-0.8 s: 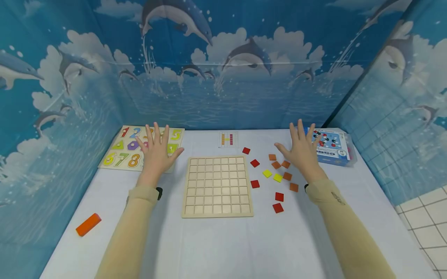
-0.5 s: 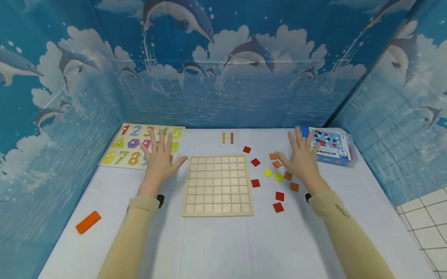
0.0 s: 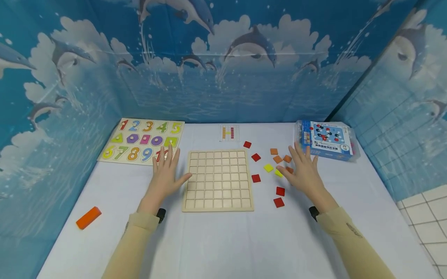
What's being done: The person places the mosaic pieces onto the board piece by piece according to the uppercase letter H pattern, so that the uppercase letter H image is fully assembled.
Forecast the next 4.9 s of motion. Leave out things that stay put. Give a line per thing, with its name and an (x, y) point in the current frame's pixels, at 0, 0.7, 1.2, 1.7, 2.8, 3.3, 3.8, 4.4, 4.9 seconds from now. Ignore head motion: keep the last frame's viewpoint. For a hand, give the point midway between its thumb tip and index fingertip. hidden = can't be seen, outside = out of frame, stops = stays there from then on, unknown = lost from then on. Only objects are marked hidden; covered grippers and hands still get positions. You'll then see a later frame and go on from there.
orange square tile: (295, 183) (295, 183) (295, 182) (295, 182) (241, 162) (205, 159) (202, 161) stops
left hand: (192, 161) (193, 175) (196, 179) unknown
right hand: (290, 157) (300, 175) (299, 180) (300, 183) (248, 160) (212, 158) (209, 160) (210, 161) (241, 155)

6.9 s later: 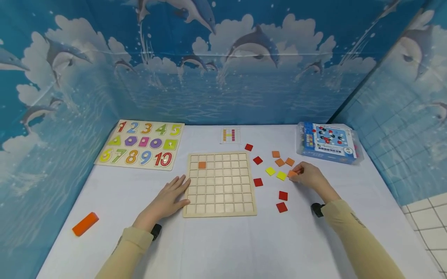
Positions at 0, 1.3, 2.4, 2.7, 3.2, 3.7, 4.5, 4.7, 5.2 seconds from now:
orange square tile: (292, 174) (226, 166) (202, 172) stops
right hand: (299, 176) (234, 165) (209, 170) (210, 171) (217, 167) (266, 156) (299, 159) (298, 159) (296, 163)

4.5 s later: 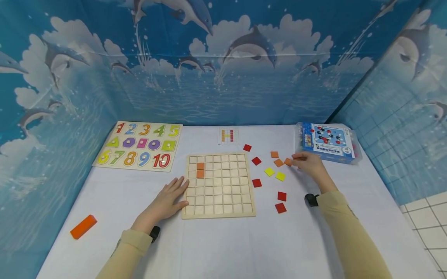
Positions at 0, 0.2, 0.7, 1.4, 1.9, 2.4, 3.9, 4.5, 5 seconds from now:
orange square tile: (288, 162) (289, 162) (288, 162) (288, 165) (259, 168) (223, 174) (199, 181) stops
right hand: (297, 159) (296, 159) (295, 163) (297, 166) (268, 167) (231, 173) (208, 180) (214, 174) (258, 158)

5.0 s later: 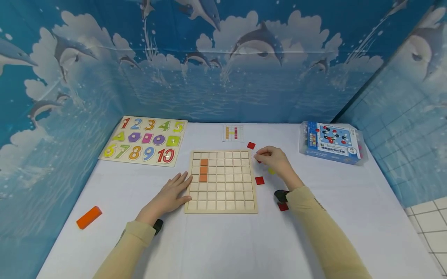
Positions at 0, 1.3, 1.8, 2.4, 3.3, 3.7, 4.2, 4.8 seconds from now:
orange square tile: hidden (281, 162) (282, 161) (239, 169) (204, 185) stops
right hand: (262, 156) (289, 162) (290, 161) (247, 169) (212, 184) (211, 185) (212, 185) (243, 164)

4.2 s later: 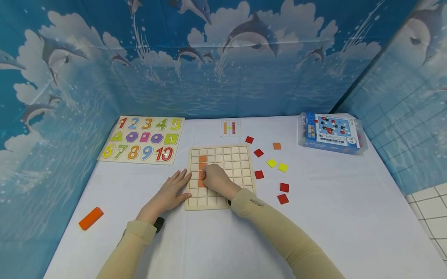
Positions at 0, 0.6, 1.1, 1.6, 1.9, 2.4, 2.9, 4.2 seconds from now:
orange square tile: (277, 146) (277, 146) (277, 146) (276, 147) (276, 147) (278, 147) (270, 151) (203, 192)
right hand: (210, 182) (241, 160) (279, 144) (284, 144) (283, 147) (286, 149) (279, 151) (210, 189)

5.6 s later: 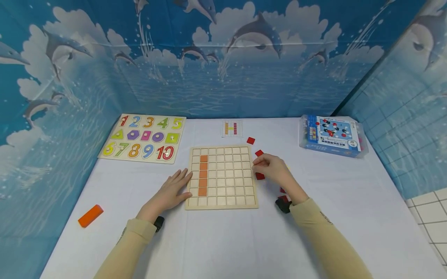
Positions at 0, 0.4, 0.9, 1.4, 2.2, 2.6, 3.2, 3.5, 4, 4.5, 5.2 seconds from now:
yellow square tile: (284, 169) (284, 169) (284, 169) (283, 168) (283, 169) (260, 163) (220, 168) (214, 171) stops
right hand: (260, 166) (287, 161) (291, 163) (290, 169) (291, 167) (269, 162) (228, 167) (221, 169) (220, 171) (220, 173) (248, 157)

